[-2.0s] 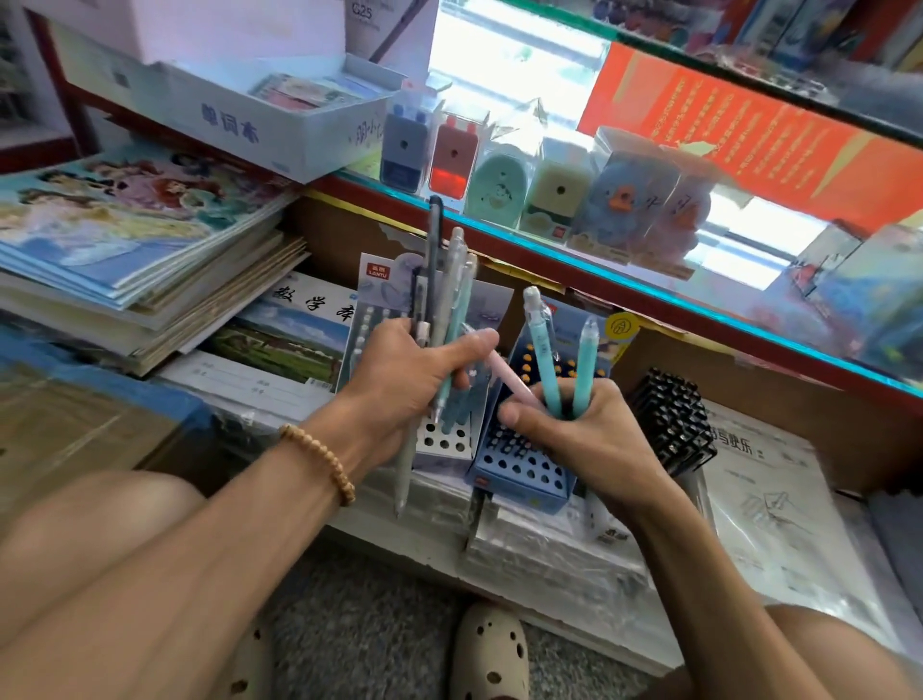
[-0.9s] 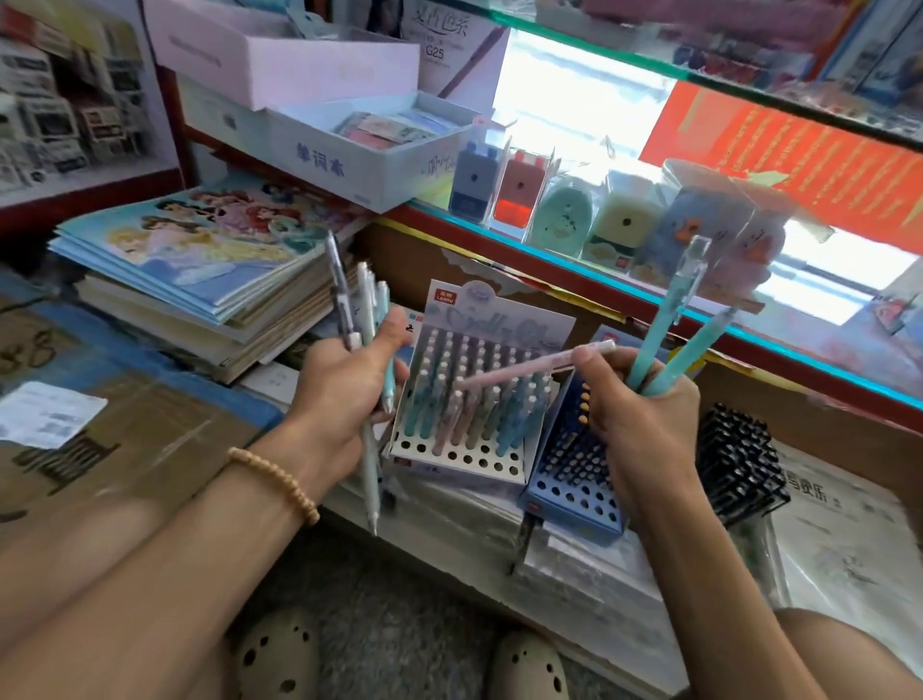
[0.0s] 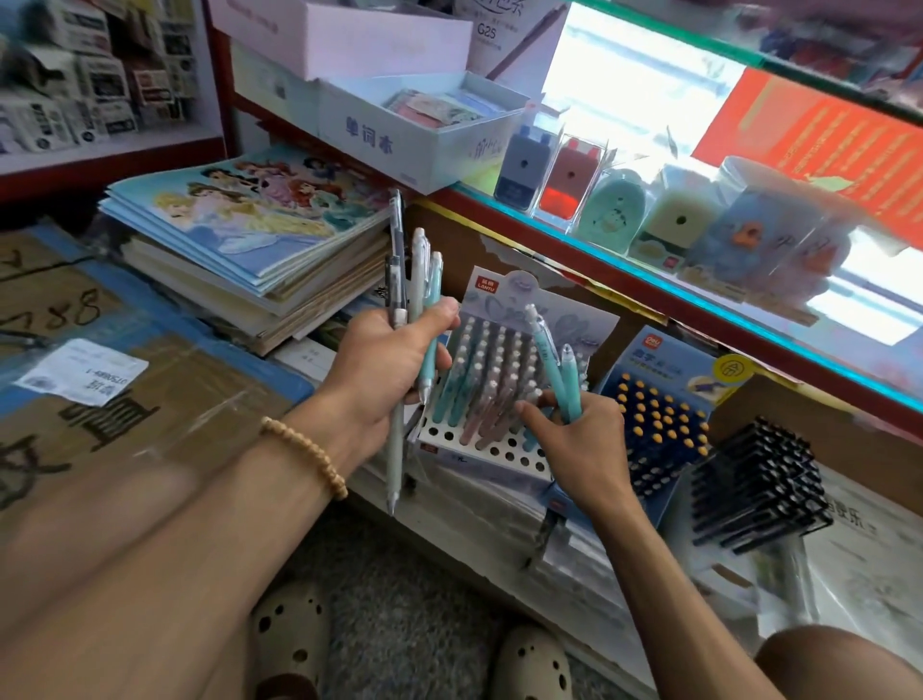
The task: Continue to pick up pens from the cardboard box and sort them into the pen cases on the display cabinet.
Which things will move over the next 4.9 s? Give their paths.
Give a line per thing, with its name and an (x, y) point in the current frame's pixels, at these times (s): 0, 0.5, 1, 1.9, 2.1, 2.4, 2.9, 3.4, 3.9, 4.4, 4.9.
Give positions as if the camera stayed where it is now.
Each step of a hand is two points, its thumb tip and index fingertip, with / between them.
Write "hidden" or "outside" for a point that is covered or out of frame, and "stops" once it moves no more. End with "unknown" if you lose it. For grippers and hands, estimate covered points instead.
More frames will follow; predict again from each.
teal pen: (548, 361) (530, 362) (483, 337) (474, 367) (465, 379) (449, 389) (441, 400) (442, 401) hidden hidden hidden
teal pen: (571, 390) (554, 388) (523, 396) (613, 286) (559, 316) (519, 330) (478, 353) (470, 353) (518, 310) (489, 374) (463, 393)
light blue pen: (430, 329) (427, 329) (441, 283) (444, 337) (380, 294) (360, 279) (366, 283) (395, 314) (398, 336) (396, 335) (395, 326)
translucent white pen: (417, 289) (415, 289) (427, 245) (451, 307) (371, 248) (347, 230) (352, 235) (395, 277) (391, 292) (394, 279) (387, 269)
black gel pen: (397, 245) (396, 245) (394, 206) (452, 262) (359, 201) (324, 184) (331, 190) (384, 243) (371, 261) (374, 245) (366, 231)
black gel pen: (394, 292) (390, 293) (385, 277) (421, 307) (346, 247) (321, 237) (325, 241) (366, 280) (365, 291) (363, 284) (359, 276)
pale grey pen: (395, 426) (390, 427) (408, 408) (360, 426) (322, 397) (318, 379) (324, 386) (322, 419) (360, 428) (351, 423) (353, 415)
left hand: (451, 298)/(456, 323) (466, 320)/(450, 332) (488, 306)/(472, 313) (485, 361)/(458, 357) (427, 278)/(408, 295) (405, 262)/(387, 279) (406, 271)/(394, 285) (433, 314)/(409, 332) (433, 315)/(433, 337) (416, 295)/(429, 331) (413, 287)/(425, 321)
right hand: (517, 399)/(535, 422) (507, 396)/(507, 414) (494, 393)/(471, 423) (508, 316)/(516, 309) (489, 344)/(500, 338) (473, 350)/(483, 344) (451, 375)/(464, 362) (449, 366)/(467, 359) (562, 311)/(544, 304) (499, 351)/(507, 342) (473, 374)/(476, 363)

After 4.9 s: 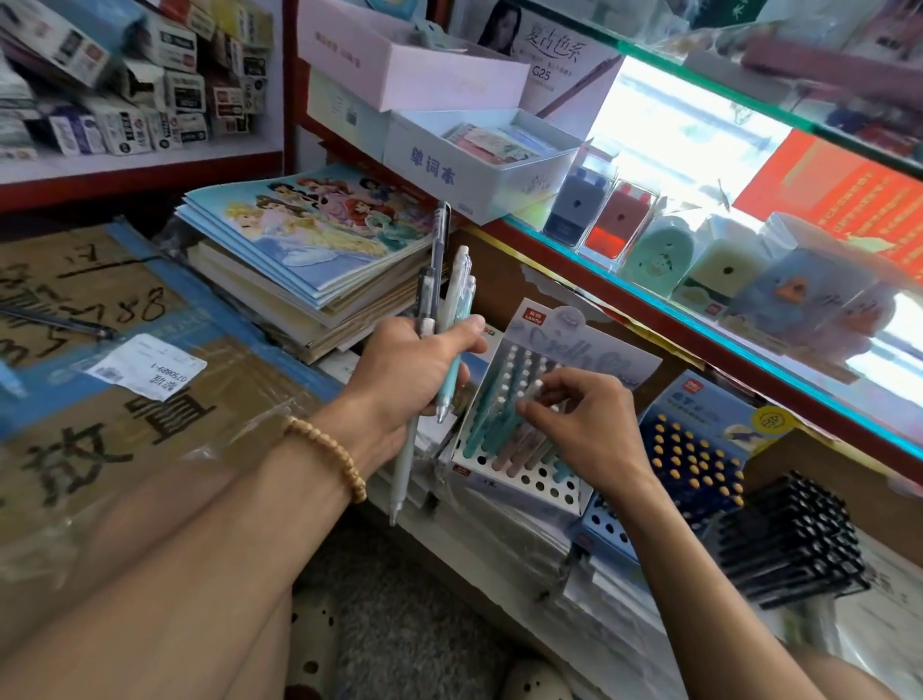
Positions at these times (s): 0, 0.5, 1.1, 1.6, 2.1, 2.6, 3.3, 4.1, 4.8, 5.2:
light blue pen: (454, 351) (458, 354) (500, 395) (592, 391) (638, 407) (660, 444) (606, 449) (612, 447) (605, 453) hidden
translucent white pen: (453, 296) (457, 299) (523, 334) (550, 365) (520, 359) (489, 354) (505, 366) (510, 379) (553, 412) (586, 403)
black gel pen: (437, 260) (442, 263) (512, 301) (542, 325) (509, 324) (492, 310) (508, 320) (514, 328) (563, 361) (546, 356)
black gel pen: (425, 300) (430, 299) (479, 340) (506, 360) (483, 352) (464, 333) (485, 339) (489, 348) (528, 384) (513, 380)
pale grey pen: (408, 433) (407, 435) (417, 462) (443, 468) (436, 467) (426, 456) (436, 463) (432, 474) (458, 503) (439, 493)
left hand: (477, 316)/(482, 348) (486, 317)/(475, 342) (531, 372)/(527, 403) (559, 399)/(552, 426) (531, 363)/(525, 398) (495, 343)/(507, 372) (509, 355)/(523, 385) (511, 363)/(523, 391) (556, 400)/(567, 431) (538, 391)/(542, 423)
right hand: (518, 402)/(523, 392) (510, 404)/(515, 394) (561, 340)/(544, 345) (625, 359)/(611, 346) (673, 393)/(675, 384) (683, 420)/(690, 408) (618, 421)/(624, 402) (631, 421)/(638, 396) (628, 393)/(632, 397) (646, 383)/(644, 382)

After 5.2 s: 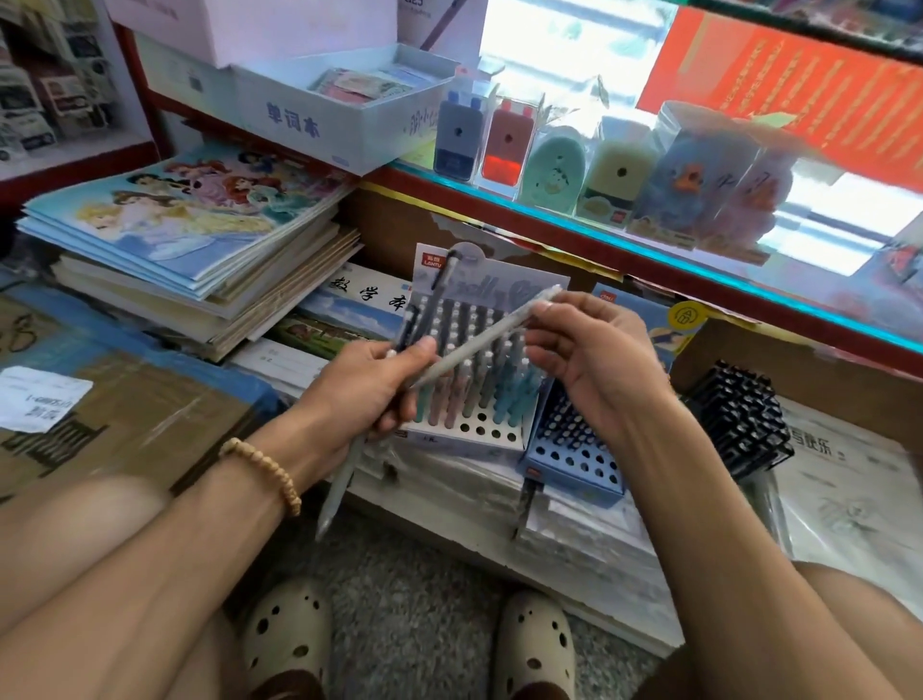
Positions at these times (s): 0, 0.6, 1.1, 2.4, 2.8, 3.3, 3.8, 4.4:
translucent white pen: (483, 339) (503, 370) (487, 379) hidden hidden hidden hidden hidden
black gel pen: (434, 300) (425, 304) (426, 306) (807, 445) (756, 469) (731, 470) hidden hidden
black gel pen: (405, 332) (386, 328) (383, 327) (603, 429) (625, 454) (637, 461) (687, 488) (788, 475)
pale grey pen: (348, 462) (342, 463) (338, 463) (537, 514) (566, 525) (575, 529) (605, 538) (620, 523)
left hand: (431, 337)/(447, 369) (412, 333)/(429, 353) (406, 336)/(430, 354) (643, 432)/(632, 451) (642, 464)/(654, 475) (659, 467)/(675, 473) (684, 463)/(703, 491) (666, 464)/(670, 468)
right hand: (538, 306)/(536, 305) (520, 338)/(517, 313) (506, 349)/(496, 330) (870, 418)/(893, 411) (787, 437)/(793, 426) (754, 438)/(759, 430) (748, 440)/(755, 426) (825, 435)/(835, 424)

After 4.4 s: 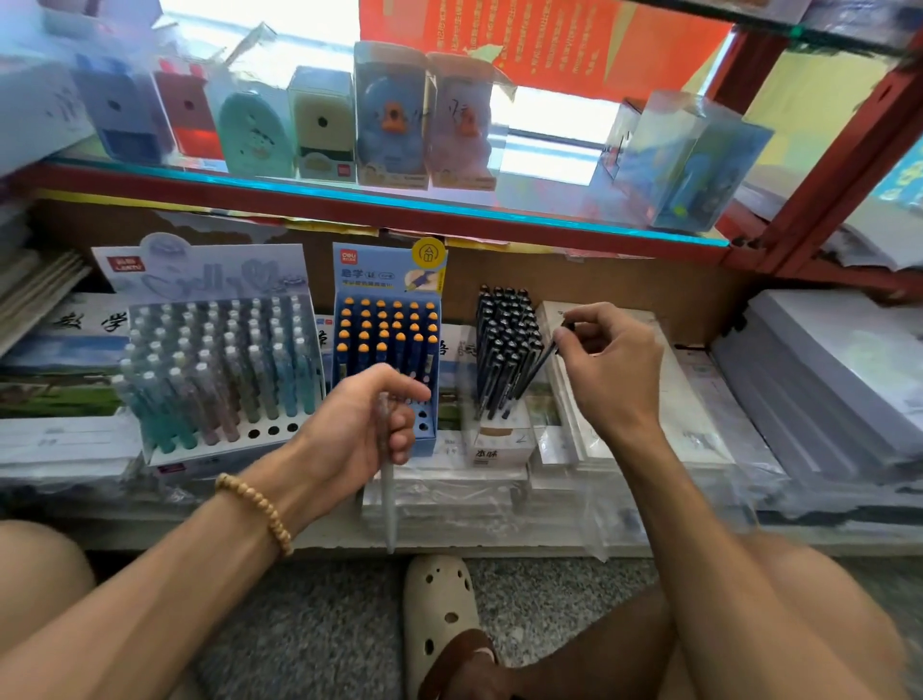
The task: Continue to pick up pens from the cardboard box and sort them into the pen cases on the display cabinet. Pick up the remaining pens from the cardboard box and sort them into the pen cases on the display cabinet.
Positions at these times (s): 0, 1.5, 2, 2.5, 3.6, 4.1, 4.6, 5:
pale grey pen: (387, 469) (346, 370) (264, 377) (217, 386) (214, 401) hidden hidden hidden
left hand: (421, 396)/(433, 399) (335, 435)/(339, 419) (265, 469)/(258, 469) (237, 485)/(222, 488) (226, 498)/(213, 486) (11, 463)/outside outside unknown
right hand: (556, 324)/(557, 312) (363, 319)/(367, 313) (283, 324)/(280, 296) (225, 339)/(220, 315) (216, 379)/(218, 347) outside outside outside

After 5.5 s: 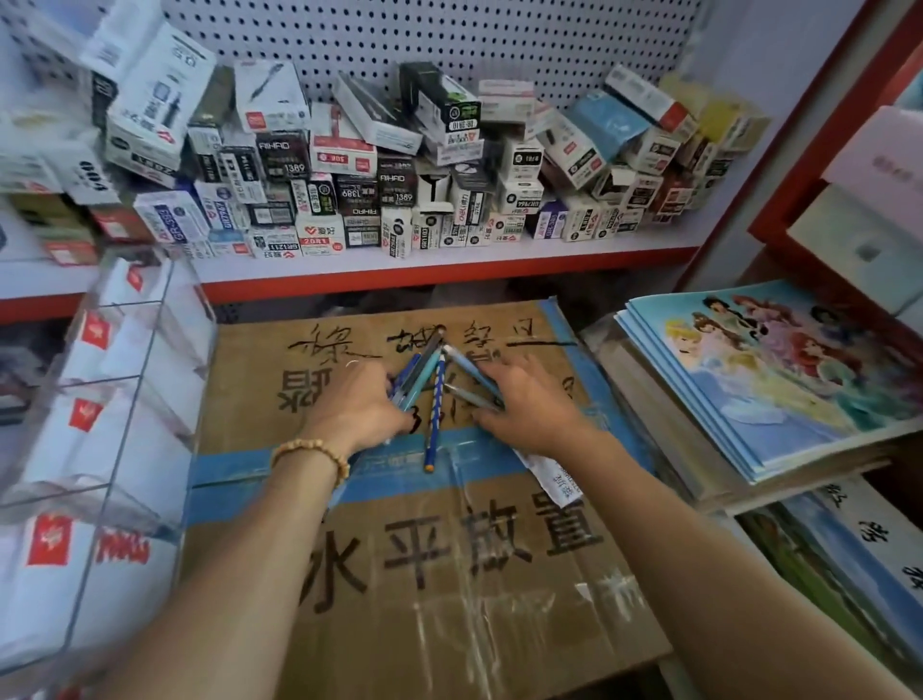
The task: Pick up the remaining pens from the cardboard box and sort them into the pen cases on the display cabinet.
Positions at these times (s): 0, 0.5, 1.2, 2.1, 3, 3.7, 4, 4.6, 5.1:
blue dotted pencil: (436, 411) (436, 411) (468, 399) outside hidden hidden outside outside hidden
bunch of blue, grey and black pens: (476, 381) (502, 371) (512, 384) outside hidden hidden hidden outside hidden
bunch of teal pen and blue pencil: (411, 382) (408, 389) (397, 353) outside outside outside outside outside outside
black gel pen: hidden (417, 365) (416, 348) outside hidden outside outside outside outside
left hand: (411, 425)/(406, 388) (385, 412)/(386, 386) (400, 364)/(392, 392) outside unknown
right hand: (475, 408)/(477, 360) (491, 373)/(498, 373) (474, 376)/(476, 392) outside unknown

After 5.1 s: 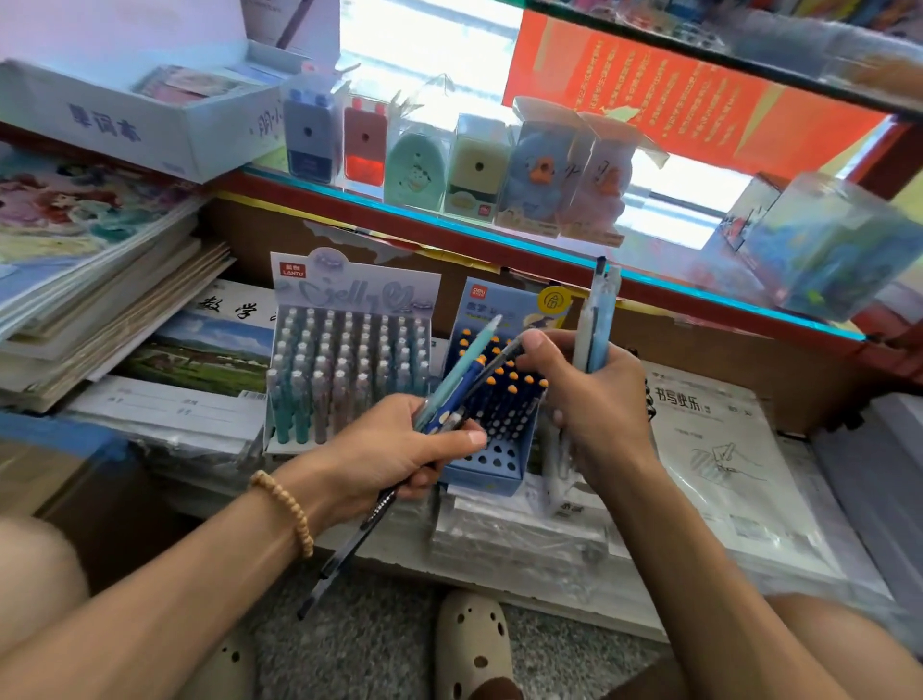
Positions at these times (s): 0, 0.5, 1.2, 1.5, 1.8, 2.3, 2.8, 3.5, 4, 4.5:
bunch of blue, grey and black pens: (591, 346) (765, 372) (757, 405) (714, 400) (706, 409) (642, 415) (794, 405) (698, 405) (660, 409) (613, 409)
bunch of teal pen and blue pencil: (456, 378) (522, 394) (548, 399) (553, 402) (560, 404) (572, 402) (543, 404) (525, 384) (487, 352) (450, 321)
black gel pen: (483, 375) (610, 389) (679, 442) (655, 446) (642, 456) hidden hidden hidden hidden hidden
black gel pen: (372, 517) (424, 520) (496, 507) (496, 505) (505, 505) (517, 511) (633, 425) (637, 458) hidden hidden
black gel pen: (343, 556) (385, 564) (462, 567) (454, 571) (451, 573) (458, 583) (444, 568) (461, 560) (528, 521) (559, 463)
left hand: (488, 441)/(478, 442) (541, 440)/(533, 456) (550, 435)/(577, 456) (555, 442)/(576, 462) (567, 444)/(587, 464) (580, 439)/(589, 466) (548, 433)/(563, 463) (535, 414)/(554, 440) (508, 366)/(532, 384) (472, 337)/(505, 351)
right hand: (526, 335)/(529, 344) (686, 353)/(694, 352) (706, 411)/(712, 414) (674, 418)/(682, 415) (657, 426)/(666, 422) (588, 439)/(583, 437) (706, 386)/(724, 389) (653, 414)/(666, 426) (596, 421)/(614, 450) (566, 430)/(559, 434)

